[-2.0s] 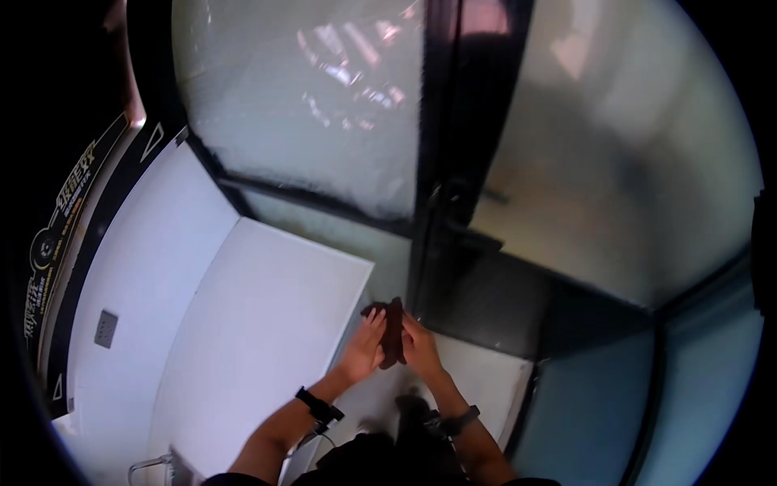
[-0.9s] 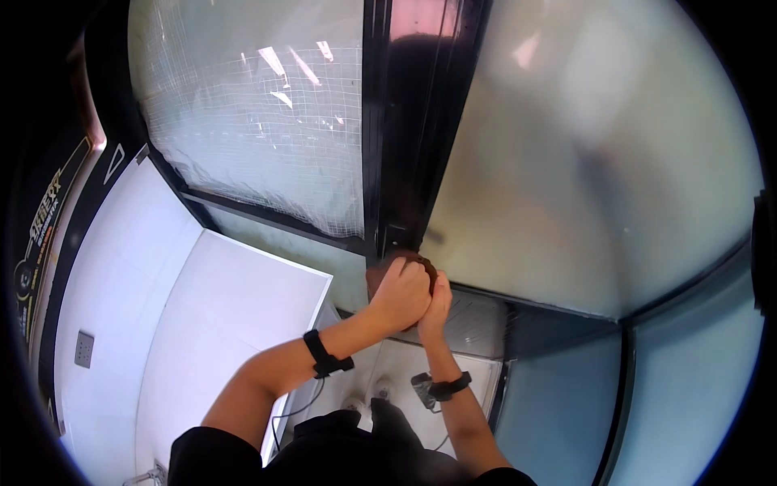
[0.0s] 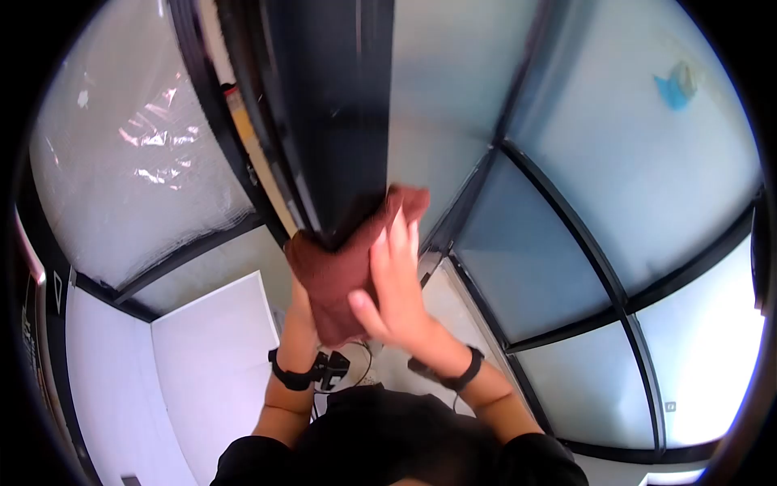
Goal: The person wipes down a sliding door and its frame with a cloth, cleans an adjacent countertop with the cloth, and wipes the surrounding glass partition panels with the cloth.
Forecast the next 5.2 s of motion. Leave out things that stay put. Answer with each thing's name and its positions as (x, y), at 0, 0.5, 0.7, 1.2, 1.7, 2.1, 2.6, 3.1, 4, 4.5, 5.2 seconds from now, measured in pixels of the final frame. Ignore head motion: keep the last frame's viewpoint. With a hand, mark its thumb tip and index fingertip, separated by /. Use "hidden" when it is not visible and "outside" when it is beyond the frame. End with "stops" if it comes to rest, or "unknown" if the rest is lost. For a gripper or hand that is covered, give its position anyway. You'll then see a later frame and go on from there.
brown cloth: (346, 267) (538, 370) (560, 370) (605, 357) (624, 349) (630, 340) (642, 342) (645, 364) (673, 377) (727, 333) (684, 342)
black-framed frosted glass door: (419, 128) (603, 231) (632, 253) (666, 257) (668, 238) (670, 233) (708, 266) stops
left hand: (360, 277)/(339, 244) (519, 330)/(516, 286) (541, 362)/(552, 327) (611, 341)/(632, 315) (627, 332)/(648, 318) (628, 322)/(634, 316) (643, 312)/(650, 309) (666, 352)/(677, 354) (675, 339)/(669, 337) (747, 295)/(754, 284) (680, 341)/(691, 326)
right hand: (344, 311)/(363, 243) (574, 404)/(600, 290) (569, 388)/(610, 320) (607, 358)/(636, 348) (632, 352)/(648, 354) (634, 353)/(645, 354) (639, 352)/(651, 344) (648, 367)/(646, 367) (697, 386)/(699, 385) unknown

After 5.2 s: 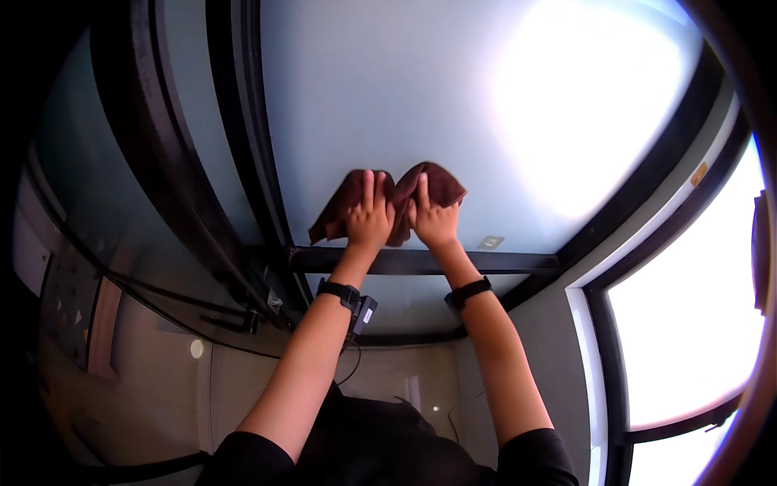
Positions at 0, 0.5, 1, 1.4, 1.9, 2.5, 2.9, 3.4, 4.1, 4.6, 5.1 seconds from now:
brown cloth: (396, 203) (364, 265) (357, 264) (467, 269) (511, 265) (378, 283) (272, 365) (239, 316) (201, 405) (206, 446) (200, 485)
black-framed frosted glass door: (109, 213) (109, 213) (109, 213) (109, 213) (109, 213) (109, 213) (109, 213) (168, 225) (139, 296) (130, 341) (91, 388)
left hand: (391, 206)/(383, 178) (343, 270)/(335, 250) (362, 274)/(360, 251) (467, 290)/(477, 261) (507, 272)/(521, 262) (382, 316)/(392, 288) (259, 377)/(227, 358) (230, 327)/(223, 319) (195, 390)/(202, 387) (204, 439)/(204, 434) (208, 482)/(208, 479)
right hand: (410, 204)/(414, 176) (366, 271)/(367, 248) (387, 271)/(377, 250) (480, 263)/(482, 249) (525, 261)/(530, 251) (383, 277)/(385, 263) (277, 357)/(253, 348) (231, 325)/(229, 305) (186, 412)/(184, 399) (199, 453)/(192, 445) outside

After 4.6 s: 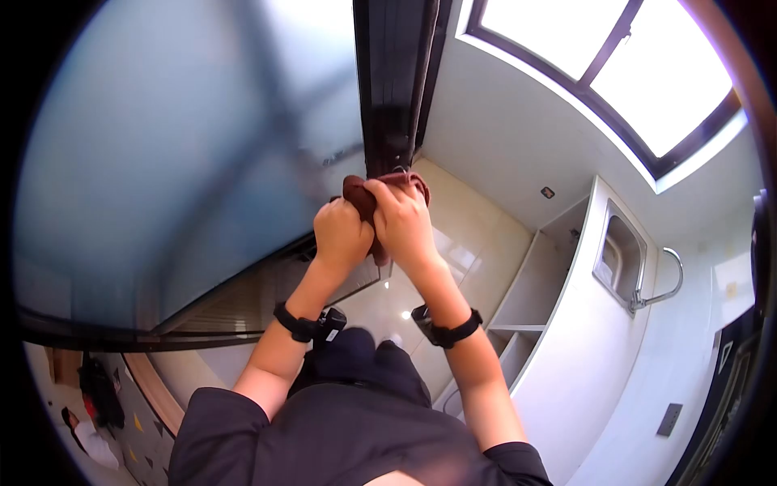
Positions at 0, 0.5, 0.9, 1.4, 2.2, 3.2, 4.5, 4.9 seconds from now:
brown cloth: (376, 194) (416, 301) (444, 341) (453, 381) (427, 388) (404, 408) outside outside
black-framed frosted glass door: (225, 188) (230, 267) (253, 267) (288, 240) (310, 201) (353, 233) (226, 285) (226, 285)
left hand: (366, 215)/(361, 215) (415, 301)/(411, 296) (432, 343)/(432, 335) (434, 386)/(432, 373) (413, 381)/(417, 378) (389, 413)/(393, 405) (435, 452)/(474, 484) outside
right hand: (380, 206)/(369, 187) (428, 305)/(422, 290) (449, 346)/(446, 328) (442, 395)/(454, 380) (386, 395)/(426, 397) (390, 419)/(397, 419) outside outside

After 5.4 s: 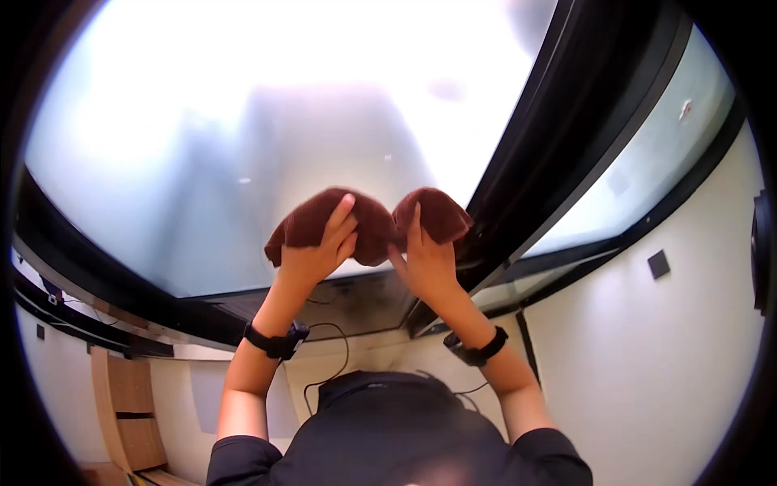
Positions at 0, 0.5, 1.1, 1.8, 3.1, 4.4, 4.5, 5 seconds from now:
brown cloth: (376, 228) (368, 212) (289, 203) (332, 293) (477, 286) (542, 274) (559, 270) (616, 252)
left hand: (352, 229)/(354, 210) (356, 213)/(361, 187) (249, 199)/(235, 172) (313, 300)/(329, 284) (467, 307)/(468, 274) (519, 294)/(523, 270) (540, 289)/(550, 266) (606, 266)/(615, 247)
right hand: (392, 240)/(419, 192) (371, 230)/(386, 183) (324, 216)/(331, 164) (359, 295)/(344, 279) (476, 298)/(495, 269) (557, 273)/(564, 252) (570, 270)/(577, 249) (622, 250)/(628, 236)

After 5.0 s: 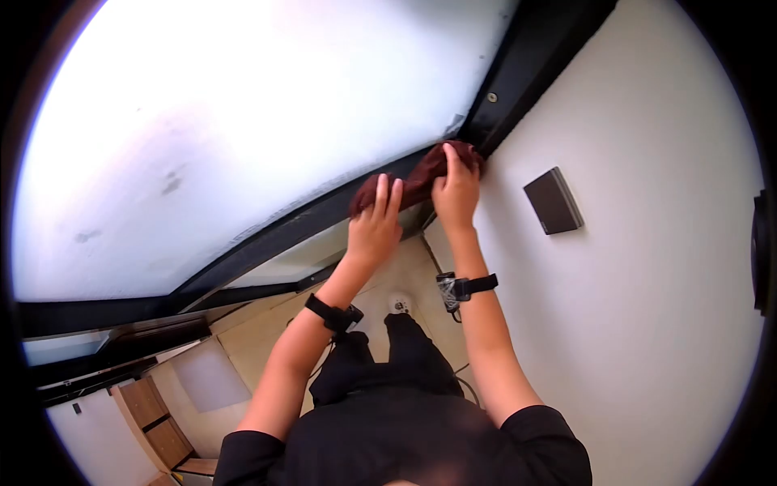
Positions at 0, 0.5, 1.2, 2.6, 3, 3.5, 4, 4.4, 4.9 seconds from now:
brown cloth: (415, 183) (415, 180) (412, 50) (37, 177) (162, 228) (291, 239) (273, 279) (216, 329) (265, 317)
left hand: (391, 215)/(396, 178) (380, 214)/(390, 181) (352, 94)/(348, 40) unknown
right hand: (445, 170)/(449, 142) (443, 177)/(457, 140) (475, 46)/(513, 9) unknown

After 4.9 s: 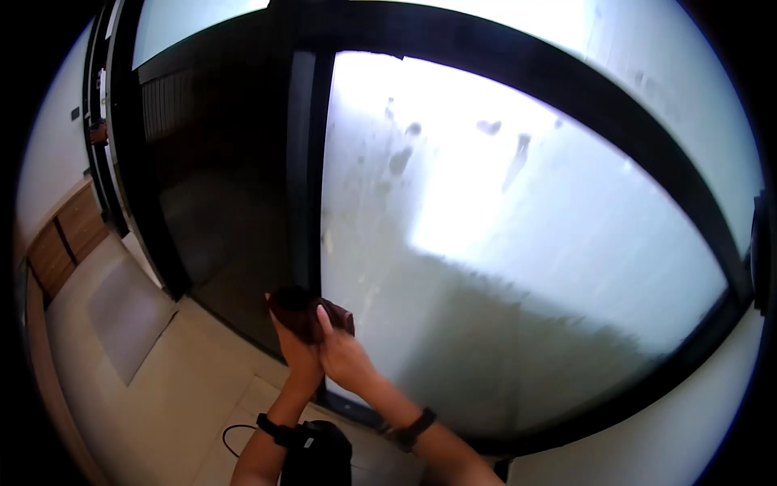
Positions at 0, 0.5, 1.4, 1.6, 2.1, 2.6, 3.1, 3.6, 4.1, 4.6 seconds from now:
brown cloth: (308, 316) (482, 187) (573, 273) (538, 314) (609, 308) (617, 308) (664, 310) (666, 340) (667, 338) (647, 364)
left hand: (311, 307)/(274, 282) (451, 198)/(417, 119) (558, 269)/(561, 208) (519, 318)/(529, 273) (596, 309)/(625, 269) (588, 307)/(626, 273) (661, 306)/(689, 274) (653, 348)/(680, 322) (657, 347)/(682, 323) (651, 371)/(654, 360)
right hand: (317, 335)/(319, 296) (502, 224)/(565, 187) (583, 269)/(617, 237) (542, 323)/(568, 295) (611, 307)/(644, 277) (609, 319)/(645, 288) (678, 295)/(706, 276) (671, 337)/(697, 316) (682, 329)/(701, 312) (645, 374)/(665, 351)

